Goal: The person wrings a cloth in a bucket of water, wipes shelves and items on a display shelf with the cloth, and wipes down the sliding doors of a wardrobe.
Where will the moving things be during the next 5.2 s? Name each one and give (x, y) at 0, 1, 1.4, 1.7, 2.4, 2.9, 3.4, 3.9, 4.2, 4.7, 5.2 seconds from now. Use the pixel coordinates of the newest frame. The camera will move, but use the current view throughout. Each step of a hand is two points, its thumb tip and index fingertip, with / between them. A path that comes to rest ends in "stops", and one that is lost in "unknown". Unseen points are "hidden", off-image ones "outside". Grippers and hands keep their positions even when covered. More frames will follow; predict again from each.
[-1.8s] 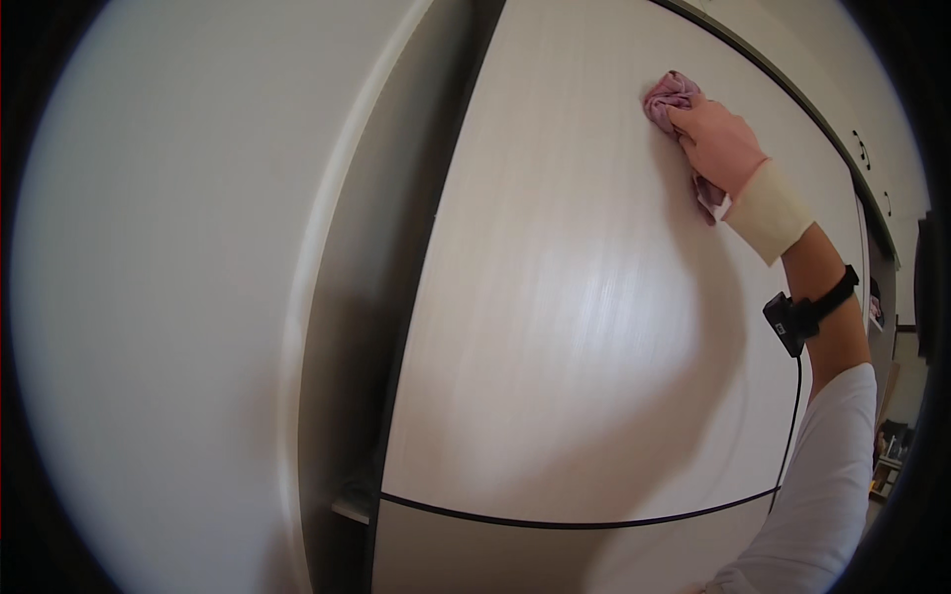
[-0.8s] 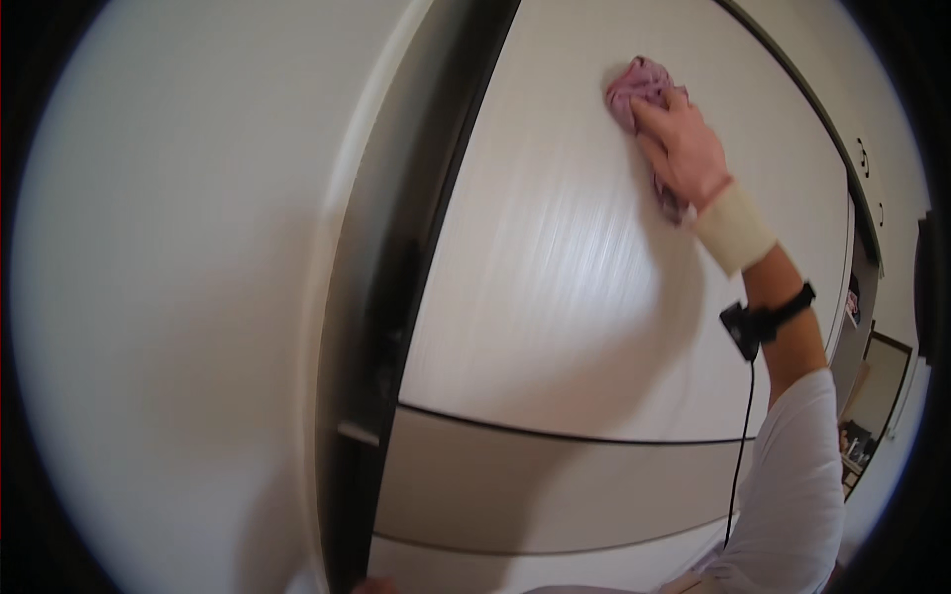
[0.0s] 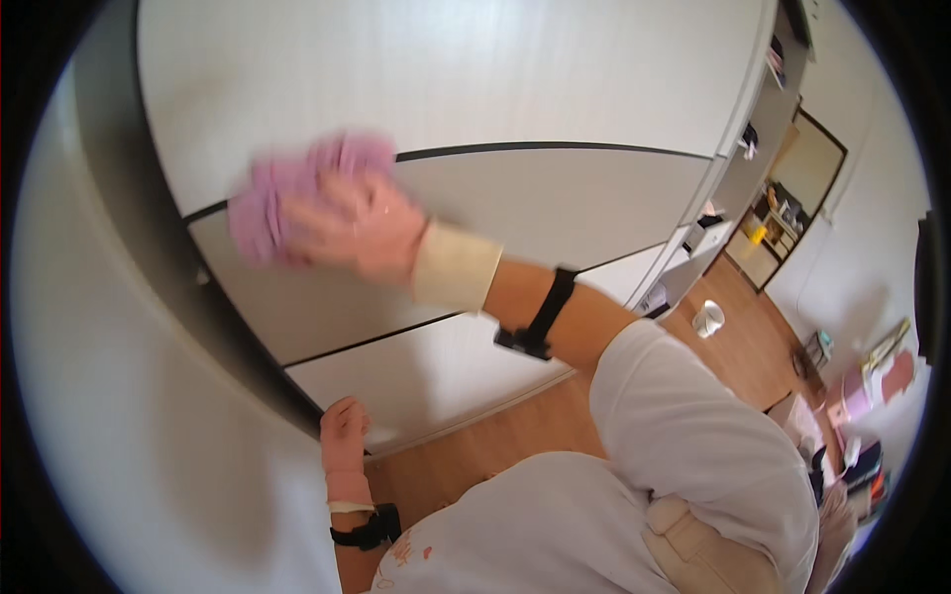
pink cleaning cloth: (290, 193) (695, 107) (640, 183) (626, 232) (636, 407) (589, 409) (598, 442) (596, 455) (591, 466) (604, 455) (614, 431)
white and gray sliding wardrobe door: (461, 148) (481, 161) (481, 161) (481, 161) (481, 161) (439, 262) (491, 200) (528, 197) (573, 202) (625, 180) (598, 216)
white and gray sliding wardrobe door: hidden (483, 154) (483, 154) (483, 154) (483, 154) (483, 154) (483, 154) (483, 154) (483, 154) (483, 154) (442, 150)
left hand: (355, 402)/(353, 397) (354, 278)/(308, 250) (306, 277)/(261, 257) (268, 257)/(224, 266) (281, 266)/(219, 283) (283, 271)/(236, 276) (297, 249)/(260, 249) (410, 244)/(374, 220) (486, 254)/(453, 211) (561, 264)/(531, 225) (382, 201)/(329, 196)
right hand: (344, 223)/(301, 214) (680, 120)/(694, 107) (626, 204)/(639, 189) (612, 249)/(625, 235) (636, 393)/(636, 385) (588, 405)/(583, 395) (598, 440)/(594, 428) (596, 454)/(593, 441) (594, 471)/(591, 460) (609, 461)/(602, 449) (617, 432)/(613, 415)

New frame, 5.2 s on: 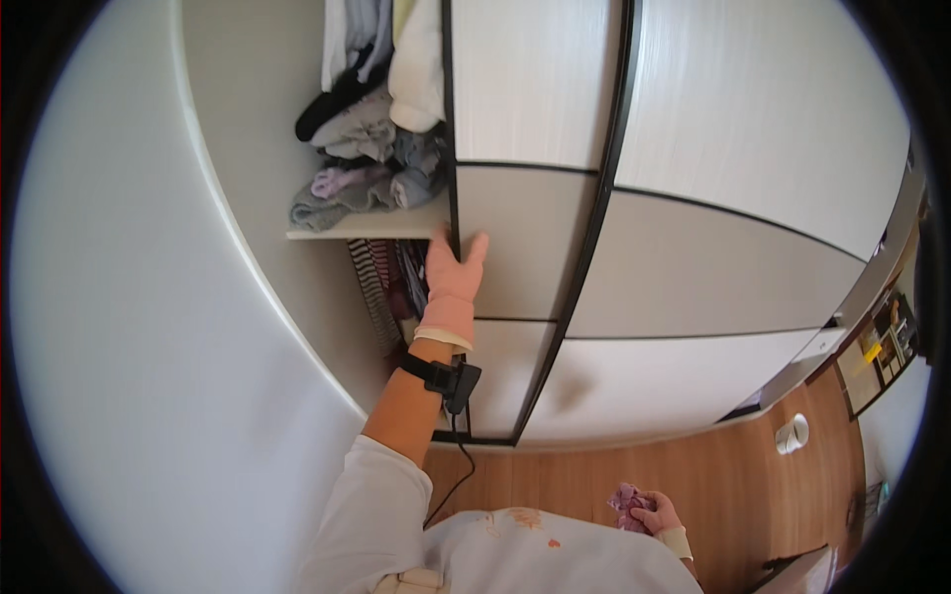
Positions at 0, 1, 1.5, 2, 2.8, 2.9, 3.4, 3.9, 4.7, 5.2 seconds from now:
pink cleaning cloth: (630, 506) (542, 310) (463, 90) outside (444, 223) (436, 253) (606, 348) (672, 528) (741, 513) (760, 521)
white and gray sliding wardrobe door: (523, 208) (484, 133) (457, 66) (491, 124) (454, 282) (454, 282) (463, 274) (546, 237) stops
white wardrobe drawer: (820, 345) (820, 345) (820, 345) (820, 345) (820, 345) (820, 345) (820, 345) (820, 345) (820, 345) (817, 323)
left hand: (480, 235)/(442, 221) (405, 239)/(383, 231) (412, 264)/(388, 222) (414, 268)/(404, 226) (402, 277)/(387, 231) (400, 276)/(383, 230) (372, 265)/(354, 230) (534, 283)/(521, 250) (774, 374)/(785, 354) (798, 355)/(806, 335)
right hand: (631, 508)/(638, 492) (548, 320)/(544, 295) (502, 125)/(477, 94) outside (452, 207)/(422, 190) (471, 251)/(449, 240) (620, 378)/(610, 365) (678, 528)/(678, 515) (744, 516)/(748, 509) (763, 522)/(763, 522)

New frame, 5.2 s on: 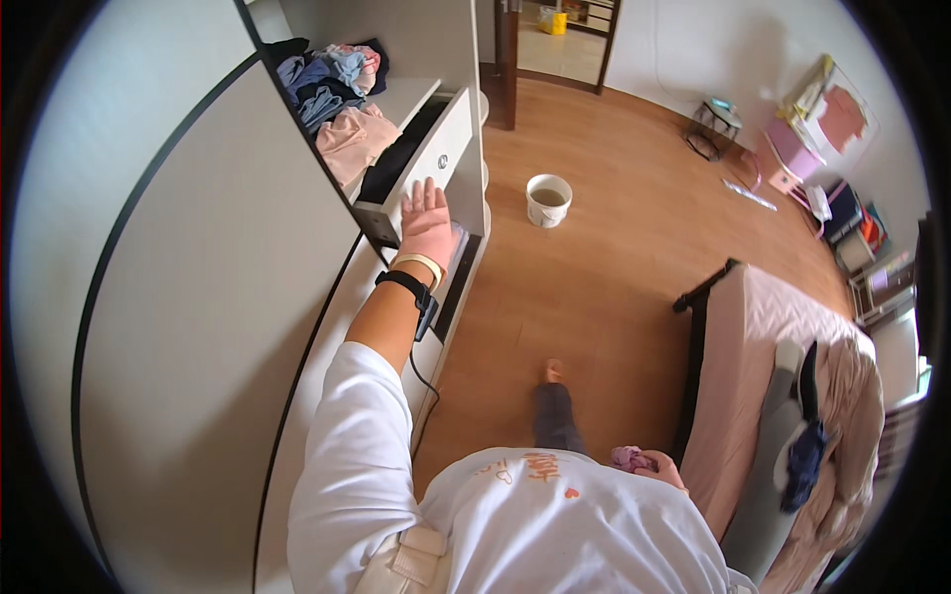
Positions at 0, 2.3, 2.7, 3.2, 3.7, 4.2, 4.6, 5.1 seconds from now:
pink cleaning cloth: (632, 460) (595, 293) (604, 296) (531, 265) (390, 95) hidden hidden hidden
white and gray sliding wardrobe door: (186, 297) (170, 244) (231, 192) (165, 270) (150, 242) stops
white wardrobe drawer: (426, 160) (475, 62) (475, 62) hidden hidden hidden hidden hidden
left hand: (451, 226)/(433, 185) (451, 151)/(446, 115) (265, 209)/(189, 203) (271, 241)/(191, 246) unknown
right hand: (637, 465)/(640, 450) (599, 290)/(589, 283) (609, 301)/(600, 293) (539, 265)/(521, 254) (438, 97)/(387, 60) unknown

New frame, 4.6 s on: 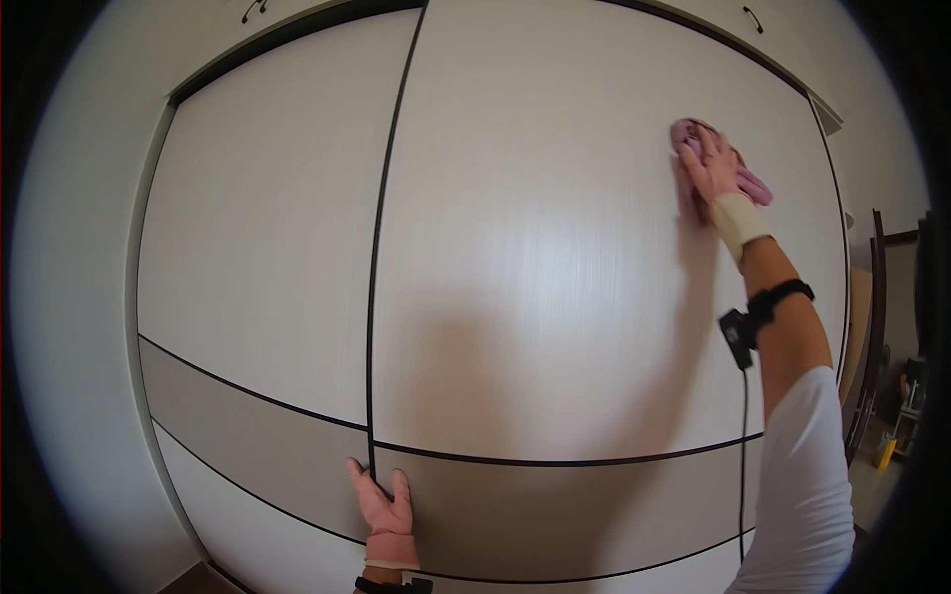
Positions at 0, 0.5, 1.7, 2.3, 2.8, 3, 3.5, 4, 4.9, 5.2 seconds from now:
pink cleaning cloth: (710, 156) (491, 146) (588, 79) (462, 182) (590, 349) (633, 311) (729, 391) (744, 410) (772, 529) (660, 590)
left hand: (398, 472)/(362, 459) (394, 477)/(360, 469) (393, 482)/(363, 467) (417, 482)/(374, 460) unknown
right hand: (676, 151)/(690, 122) (482, 162)/(469, 145) (556, 83)/(561, 56) (457, 189)/(438, 158) (584, 369)/(586, 326) (607, 304)/(625, 273) (713, 408)/(727, 379) (736, 431)/(745, 403) (763, 519)/(773, 520) (643, 590)/(672, 575)

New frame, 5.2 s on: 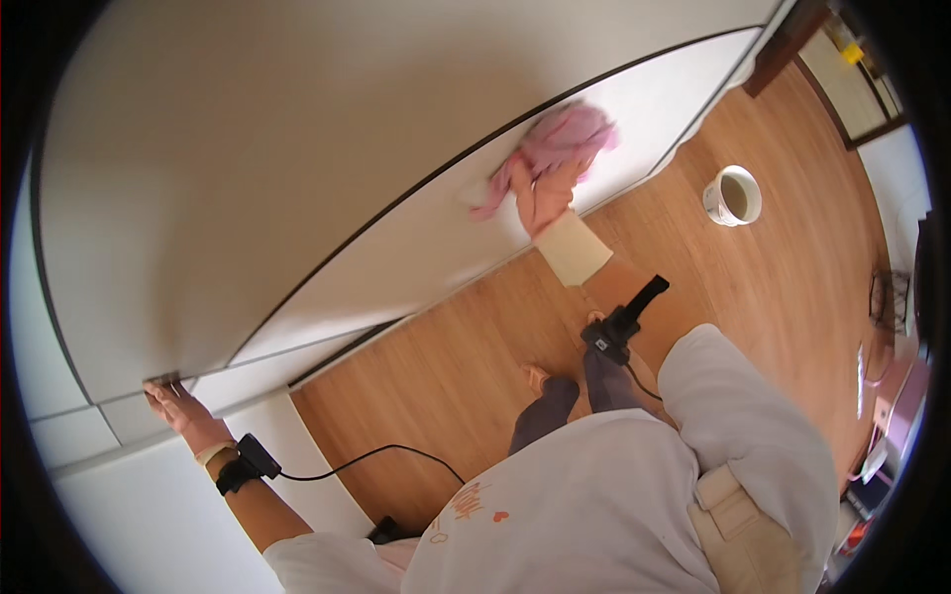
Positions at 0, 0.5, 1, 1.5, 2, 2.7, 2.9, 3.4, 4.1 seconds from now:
pink cleaning cloth: (562, 141) (607, 92) (309, 328) (402, 305) (482, 241) (384, 329) (453, 288) (573, 218) (575, 173)
left hand: (144, 392)/(142, 385) (191, 376)/(183, 373) (240, 412)/(217, 393) (396, 364)/(400, 355) (408, 353)/(413, 342) (419, 365)/(421, 351) (417, 357)/(419, 347) (414, 343)/(417, 332) (406, 290)/(374, 286)
right hand: (530, 143)/(571, 110) (555, 95)/(616, 68) (336, 309)/(313, 334) (405, 301)/(389, 310) (489, 251)/(476, 255) (399, 329)/(391, 333) (455, 297)/(446, 303) (582, 229)/(571, 224) (567, 185)/(567, 170)

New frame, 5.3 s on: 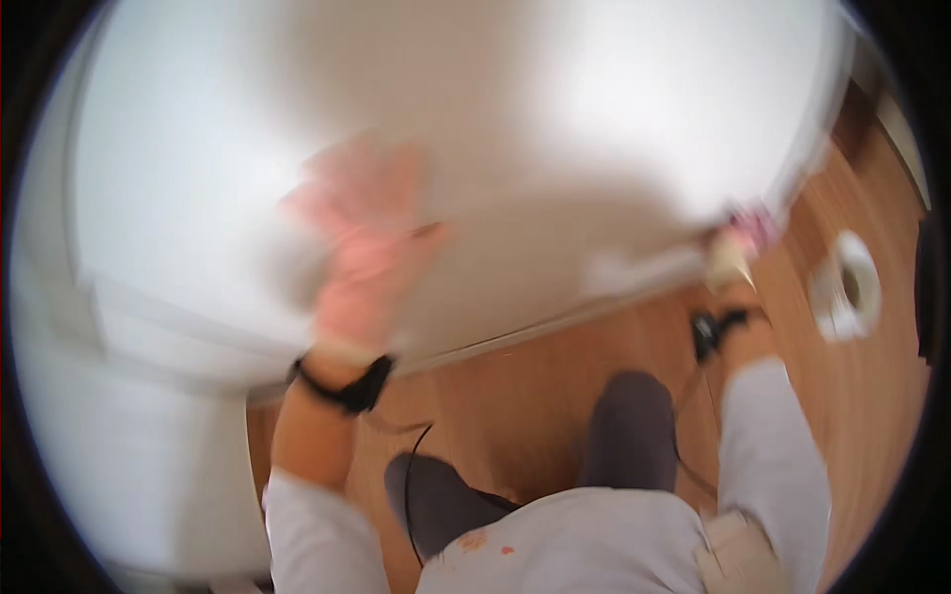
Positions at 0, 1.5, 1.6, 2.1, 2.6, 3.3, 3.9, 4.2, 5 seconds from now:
pink cleaning cloth: (750, 227) (99, 446) (97, 466) (63, 402) hidden hidden (81, 290) (130, 317) (301, 360)
left hand: (450, 221)/(413, 145) (112, 457)/(114, 430) (101, 468)/(109, 441) (142, 558)/(154, 537) (190, 585)/(205, 578) (170, 466)/(183, 461) (234, 495)/(247, 497) (271, 500)/(286, 504) (294, 500)/(300, 504)
right hand: (759, 210)/(750, 213) (68, 426)/(63, 367) (95, 485)/(71, 441) (64, 404)/(59, 395) unknown

